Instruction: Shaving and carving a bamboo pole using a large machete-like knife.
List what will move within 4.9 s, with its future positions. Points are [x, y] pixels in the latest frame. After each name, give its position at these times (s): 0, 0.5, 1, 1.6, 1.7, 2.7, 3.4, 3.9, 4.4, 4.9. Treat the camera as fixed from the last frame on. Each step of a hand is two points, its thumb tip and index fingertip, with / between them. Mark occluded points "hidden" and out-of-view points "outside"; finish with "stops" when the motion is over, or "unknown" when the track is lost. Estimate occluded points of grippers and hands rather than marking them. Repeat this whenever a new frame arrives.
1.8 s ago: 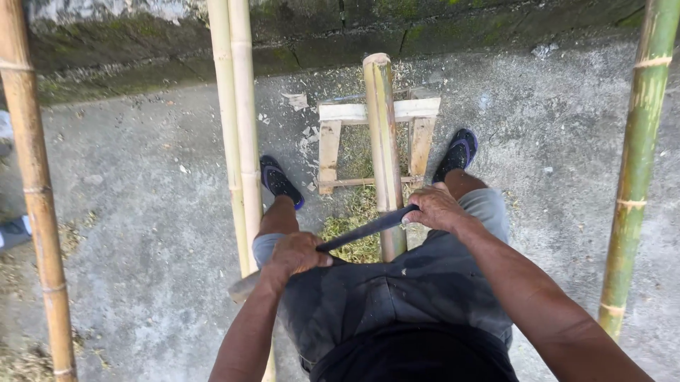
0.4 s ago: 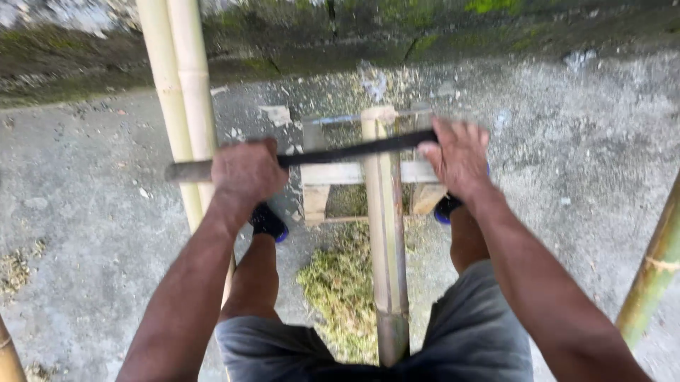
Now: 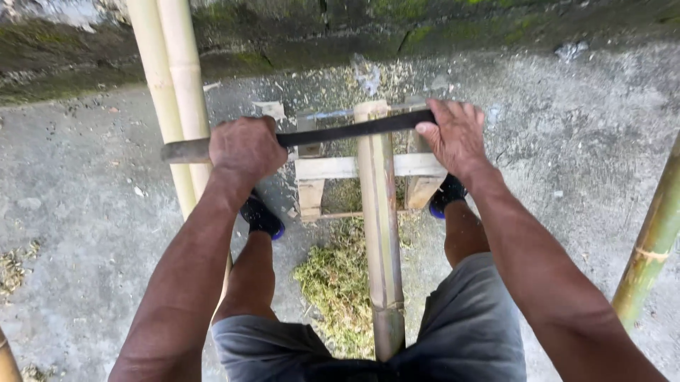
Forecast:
machete with wooden handle: [323, 135] [328, 151] [336, 134] [341, 130] [342, 146] [343, 143] [327, 135] [331, 139] [328, 145] [305, 152]
left hand: [274, 151]/[267, 152] [283, 145]/[274, 148] [281, 145]/[272, 153] [286, 151]/[275, 152] [287, 151]/[274, 151] [287, 154]/[276, 146] [275, 136]/[266, 138] [276, 136]/[270, 136] [286, 148]/[268, 148] [308, 210]/[294, 210]
right hand: [420, 130]/[432, 111] [428, 141]/[435, 115] [428, 126]/[441, 100] [425, 129]/[441, 94] [424, 133]/[442, 99] [414, 140]/[439, 103] [430, 136]/[441, 100] [424, 123]/[445, 85] [421, 133]/[441, 99] [412, 198]/[442, 163]

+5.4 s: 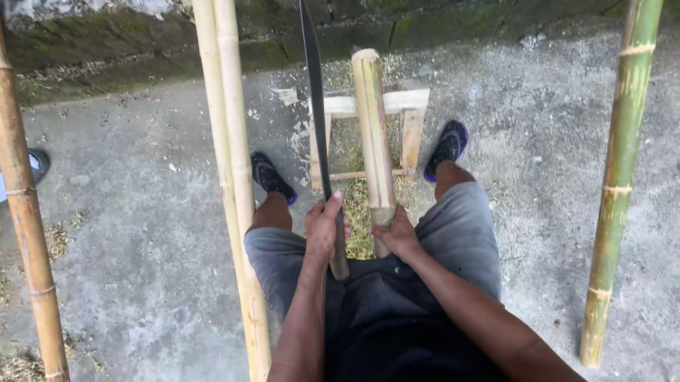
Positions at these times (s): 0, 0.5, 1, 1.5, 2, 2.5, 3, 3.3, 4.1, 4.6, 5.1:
machete with wooden handle: [321, 143] [316, 149] [338, 150] [324, 147] [215, 144] [340, 248] [348, 257] [349, 189] [334, 69] [335, 71] [339, 102]
left hand: [340, 194]/[342, 207] [341, 195]/[342, 201] [352, 194]/[354, 201] [346, 201]/[348, 205] [268, 231]/[273, 229] [324, 278]/[316, 280] [328, 276]/[323, 273] [328, 199]/[319, 204] [325, 73]/[309, 83] [325, 72]/[308, 85] [328, 105]/[311, 119]
right hand: [368, 227]/[395, 206] [372, 236]/[388, 218] [374, 242]/[377, 227] [403, 210]/[407, 215] [570, 211]/[550, 217] [492, 223]/[508, 195] [420, 227]/[426, 212] [409, 174]/[416, 169] [390, 60]/[397, 47] [389, 60]/[399, 49] [393, 91]/[406, 79]

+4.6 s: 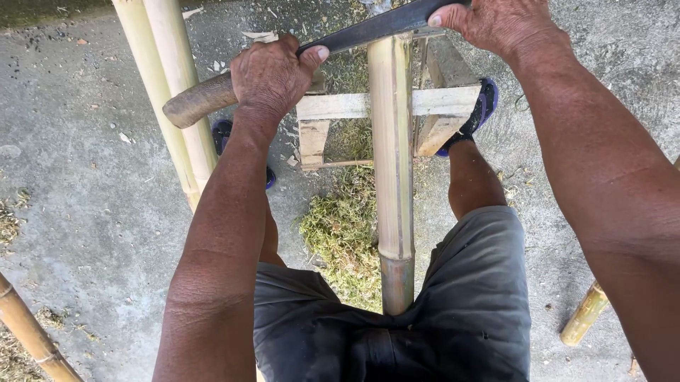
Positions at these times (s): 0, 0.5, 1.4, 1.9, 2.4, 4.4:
machete with wooden handle: [340, 41] [345, 96] [362, 249] [342, 56] [339, 54] [342, 94]
left hand: [325, 49]/[296, 63] [330, 107]/[302, 118] [347, 256]/[323, 254] [320, 80]/[291, 89] [320, 71]/[295, 82] [329, 105]/[297, 115]
right hand: [432, 28]/[449, 2] [432, 83]/[452, 58] [432, 248]/[454, 222] [420, 48]/[442, 25] unknown

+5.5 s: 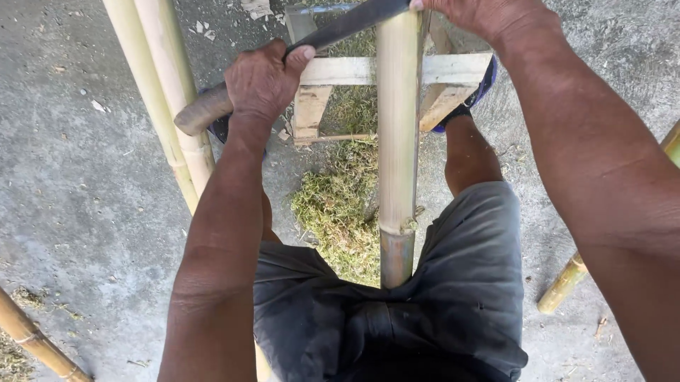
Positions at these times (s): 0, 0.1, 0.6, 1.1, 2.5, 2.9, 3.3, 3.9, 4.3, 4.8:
machete with wooden handle: [331, 33] [333, 56] [339, 196] [337, 113] [352, 5] [354, 119] [361, 224] [359, 227] [360, 215] [355, 212]
left hand: [313, 57]/[285, 72] [314, 78]/[289, 93] [320, 204]/[297, 204] [316, 125]/[293, 136] [341, 15]/[303, 33] [352, 133]/[316, 145] [357, 238]/[329, 235] [356, 239]/[329, 231] [349, 232]/[324, 230] [347, 226]/[323, 219]
right hand: [407, 17]/[433, 3] [408, 37]/[432, 19] [401, 196]/[428, 177] [408, 105]/[432, 86] outside [438, 107]/[466, 80] [435, 213]/[454, 187] [437, 226]/[452, 207] [439, 212]/[453, 188] [436, 215]/[451, 195]

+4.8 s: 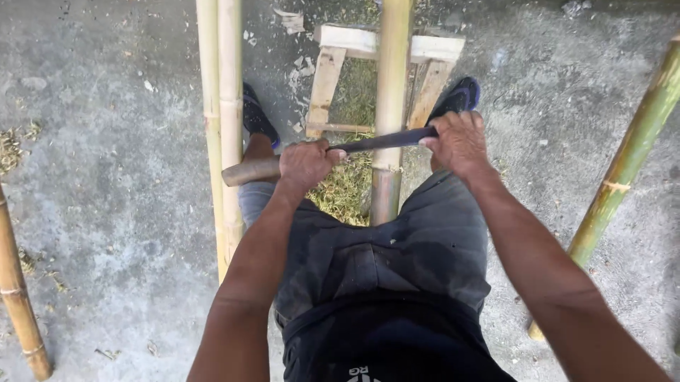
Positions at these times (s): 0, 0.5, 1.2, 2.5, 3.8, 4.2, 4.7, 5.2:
machete with wooden handle: [353, 146] [354, 148] [357, 160] [346, 148] [369, 4] outside outside [375, 10]
left hand: [345, 153]/[325, 156] [346, 152]/[326, 153] [347, 163]/[328, 163] [333, 154]/[316, 157] [304, 1]/outside outside outside [306, 7]/[300, 9]
right hand: [419, 151]/[431, 138] [420, 156]/[428, 145] [427, 154]/[437, 146] [414, 153]/[423, 148] [445, 6]/outside outside outside outside

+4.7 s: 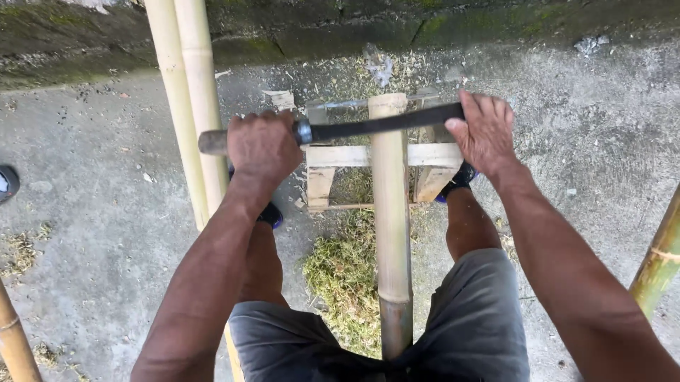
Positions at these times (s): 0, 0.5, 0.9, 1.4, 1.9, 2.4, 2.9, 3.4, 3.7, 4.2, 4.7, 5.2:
machete with wooden handle: [356, 127] [364, 141] [363, 133] [360, 119] [361, 138] [331, 162] [332, 258] [328, 274] [332, 288] [330, 315] [328, 319] [324, 285]
partly shaved bamboo pole: [392, 225] [392, 225] [392, 225] [392, 225] [392, 225] [392, 225] [392, 225] [392, 225] [392, 225] [392, 225] [392, 225] [385, 240]
left hand: [289, 143]/[284, 140] [288, 147]/[282, 146] [283, 142]/[281, 141] [278, 141]/[278, 138] [279, 151]/[281, 144] [326, 238]/[314, 233] [340, 295]/[348, 306] [340, 300]/[338, 296] [346, 310]/[343, 308] [344, 326]/[342, 321] [340, 341]/[341, 333] [339, 328]/[340, 321]
right hand: [450, 125]/[462, 89] [441, 125]/[467, 88] [433, 121]/[465, 86] [433, 114]/[460, 76] [431, 132]/[460, 93] [405, 160]/[413, 116] [382, 338]/[370, 326] [524, 340]/[520, 345] outside [507, 370]/[522, 353] [399, 319]/[423, 283] [380, 324]/[370, 300]

